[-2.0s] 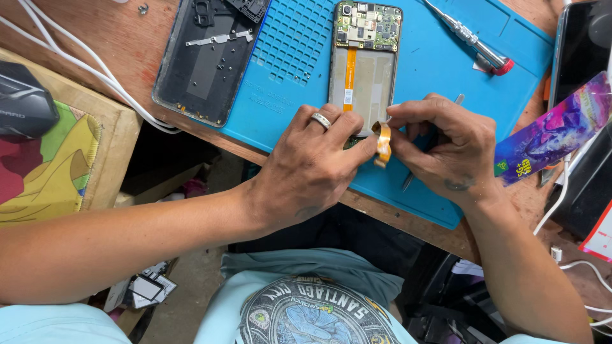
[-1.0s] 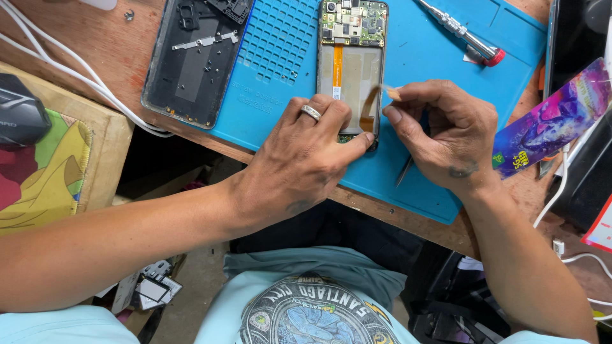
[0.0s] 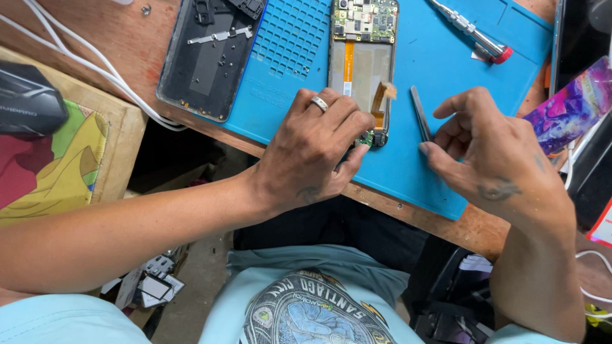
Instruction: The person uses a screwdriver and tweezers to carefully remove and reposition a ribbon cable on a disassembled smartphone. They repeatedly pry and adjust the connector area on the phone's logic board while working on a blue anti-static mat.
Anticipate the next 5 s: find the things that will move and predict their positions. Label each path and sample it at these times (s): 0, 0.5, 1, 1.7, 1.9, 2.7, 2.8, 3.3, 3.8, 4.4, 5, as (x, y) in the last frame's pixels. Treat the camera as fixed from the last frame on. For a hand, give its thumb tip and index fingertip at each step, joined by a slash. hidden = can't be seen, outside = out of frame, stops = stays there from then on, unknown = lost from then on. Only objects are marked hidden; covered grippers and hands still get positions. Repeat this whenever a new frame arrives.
metal tweezers: (424, 129) (476, 107) (451, 130) (438, 136) (436, 139) (436, 140) (435, 140) (442, 133) (509, 83) (457, 98) (441, 85)
left hand: (360, 148)/(365, 127) (359, 150)/(360, 132) (359, 149)/(362, 129) (360, 149)/(359, 130) (359, 149)/(359, 132) (360, 149)/(361, 132) (360, 149)/(360, 134) (354, 156)/(356, 135) (350, 159)/(354, 143) (347, 156)/(372, 135) (339, 165)/(363, 131)
right hand: (425, 149)/(447, 114) (439, 113)/(450, 108) (422, 135)/(435, 123) (408, 132)/(419, 126) (408, 133)/(420, 127) (404, 133)/(416, 127) (403, 132)/(415, 128) (412, 128)/(422, 120) (474, 99)/(484, 85) (446, 119)/(463, 110) (438, 82)/(462, 79)

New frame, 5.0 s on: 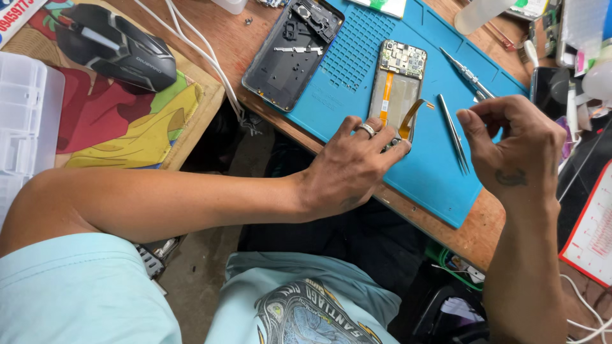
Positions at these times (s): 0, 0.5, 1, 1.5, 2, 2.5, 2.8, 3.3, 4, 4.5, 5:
black plastic speaker cover: (318, 19) (318, 19) (313, 8) outside (431, 149) (395, 148) (394, 147) (393, 147) (395, 147) (393, 146) (387, 146)
left hand: (377, 169)/(404, 142) (367, 187)/(389, 147) (372, 182)/(389, 145) (370, 170)/(389, 144) (361, 152)/(367, 133) (358, 154)/(374, 137) (358, 153)/(375, 135) (370, 156)/(379, 137) (376, 150)/(376, 145) (375, 151)/(380, 143) (378, 154)/(381, 137)
right hand: (463, 113)/(480, 113) (323, 30)/(330, 7) (331, 24)/(337, 1) (404, 0)/(399, 5) (460, 141)/(468, 136) (419, 150)/(424, 145) (419, 147)/(424, 142) (412, 147)/(419, 142) (402, 163)/(406, 141) (406, 157)/(400, 143) (403, 161)/(404, 143)

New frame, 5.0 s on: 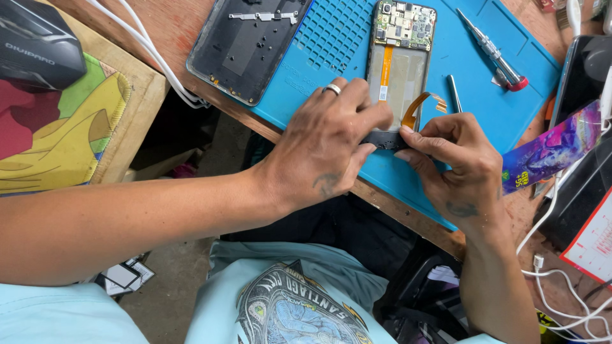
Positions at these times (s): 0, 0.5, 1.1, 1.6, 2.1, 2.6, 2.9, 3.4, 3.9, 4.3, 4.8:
silver screwdriver with red cap: (493, 53) (493, 53) (493, 53) (493, 53) (503, 50) (537, 150) (512, 119) outside (352, 39) (333, 12) (323, 9)
left hand: (372, 148)/(378, 128) (368, 148)/(372, 146) (365, 173)/(391, 129) (384, 193)/(402, 146) (379, 187)/(409, 143) (356, 176)/(397, 164) (362, 168)/(391, 159) (371, 203)/(389, 154) (373, 209)/(396, 165) (364, 209)/(392, 162) (369, 203)/(392, 159)
right hand: (402, 153)/(406, 133) (421, 150)/(421, 139) (413, 163)/(410, 143) (498, 111)/(519, 86) (508, 76)/(522, 76) (528, 132)/(554, 132) (490, 107)/(568, 77) (565, 109)/outside (342, 48)/outside (324, 24)/outside (313, 21)/outside

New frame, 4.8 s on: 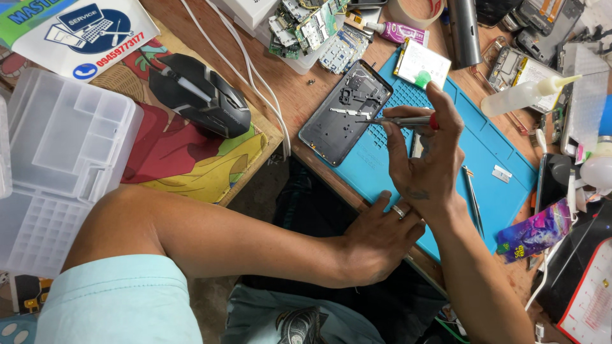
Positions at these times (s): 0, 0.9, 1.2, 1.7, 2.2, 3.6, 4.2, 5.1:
silver screwdriver with red cap: (404, 120) (430, 133) (518, 188) (492, 194) (488, 191) (486, 190) (486, 190) (475, 198)
left hand: (401, 254)/(421, 219) (405, 252)/(423, 215) (403, 244)/(423, 208) (392, 245)/(412, 212) (391, 245)/(409, 213) (390, 246)/(407, 214) (390, 246)/(407, 212) (422, 203)/(422, 201)
right hand: (388, 124)/(433, 95) (414, 140)/(466, 109) (500, 189)/(574, 166) (482, 195)/(529, 179) (482, 194)/(525, 177) (480, 192)/(520, 174) (479, 191)/(520, 175) (470, 202)/(509, 179)

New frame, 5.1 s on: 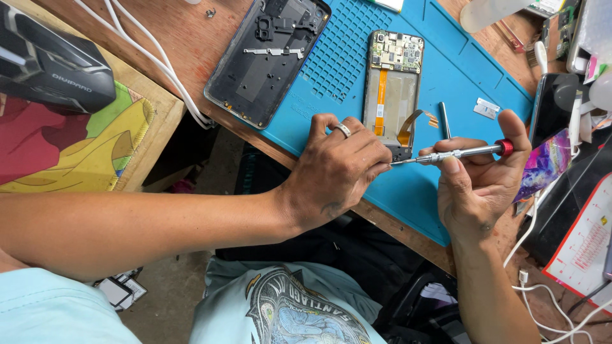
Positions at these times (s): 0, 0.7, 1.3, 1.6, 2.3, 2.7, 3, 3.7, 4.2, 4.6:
silver screwdriver with red cap: (453, 155) (456, 169) (451, 164) (455, 165) (455, 167) (454, 167) (456, 177) (467, 174) (459, 172) (449, 177)
left hand: (385, 169)/(384, 167) (363, 157)/(387, 150) (367, 158)/(386, 149) (377, 172)/(388, 150) (383, 169)/(378, 163) (386, 169)/(377, 163) (385, 169)/(378, 164) (382, 178)/(391, 151) (372, 167)/(390, 145) (367, 162)/(374, 156)
right hand: (450, 159)/(501, 124) (448, 171)/(514, 147) (440, 162)/(506, 144) (447, 165)/(516, 145) (446, 167)/(518, 145) (445, 169)/(517, 149) (443, 179)/(514, 167) (453, 170)/(534, 164) (442, 170)/(518, 159) (422, 168)/(491, 152)

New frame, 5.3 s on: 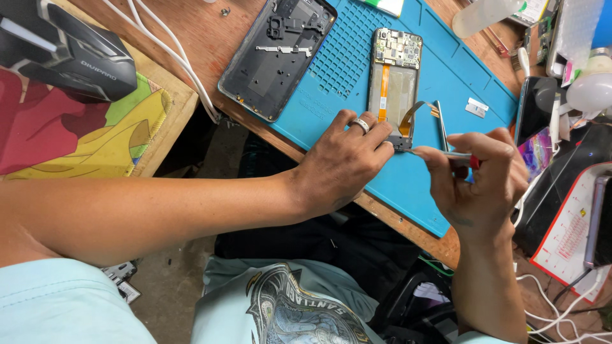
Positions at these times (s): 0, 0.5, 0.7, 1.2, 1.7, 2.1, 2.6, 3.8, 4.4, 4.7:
silver screwdriver with red cap: (447, 156) (442, 155) (443, 160) (446, 161) (436, 162) (434, 160) (428, 166) (439, 131) (326, 68) (379, 80)
left hand: (369, 157)/(371, 154) (368, 155)/(374, 150) (369, 154)/(374, 151) (368, 159)/(388, 144) (375, 157)/(401, 144) (373, 164)/(399, 151) (371, 165)/(385, 155) (373, 208)/(392, 164) (375, 197)/(401, 165) (380, 205)/(397, 165)
right hand: (420, 153)/(463, 144) (427, 152)/(462, 151) (424, 149)/(459, 155) (425, 158)/(461, 155) (414, 162)/(451, 155) (413, 168)/(455, 148) (409, 177)/(446, 155) (409, 137)/(472, 108) (312, 77)/(337, 29) (360, 93)/(405, 55)

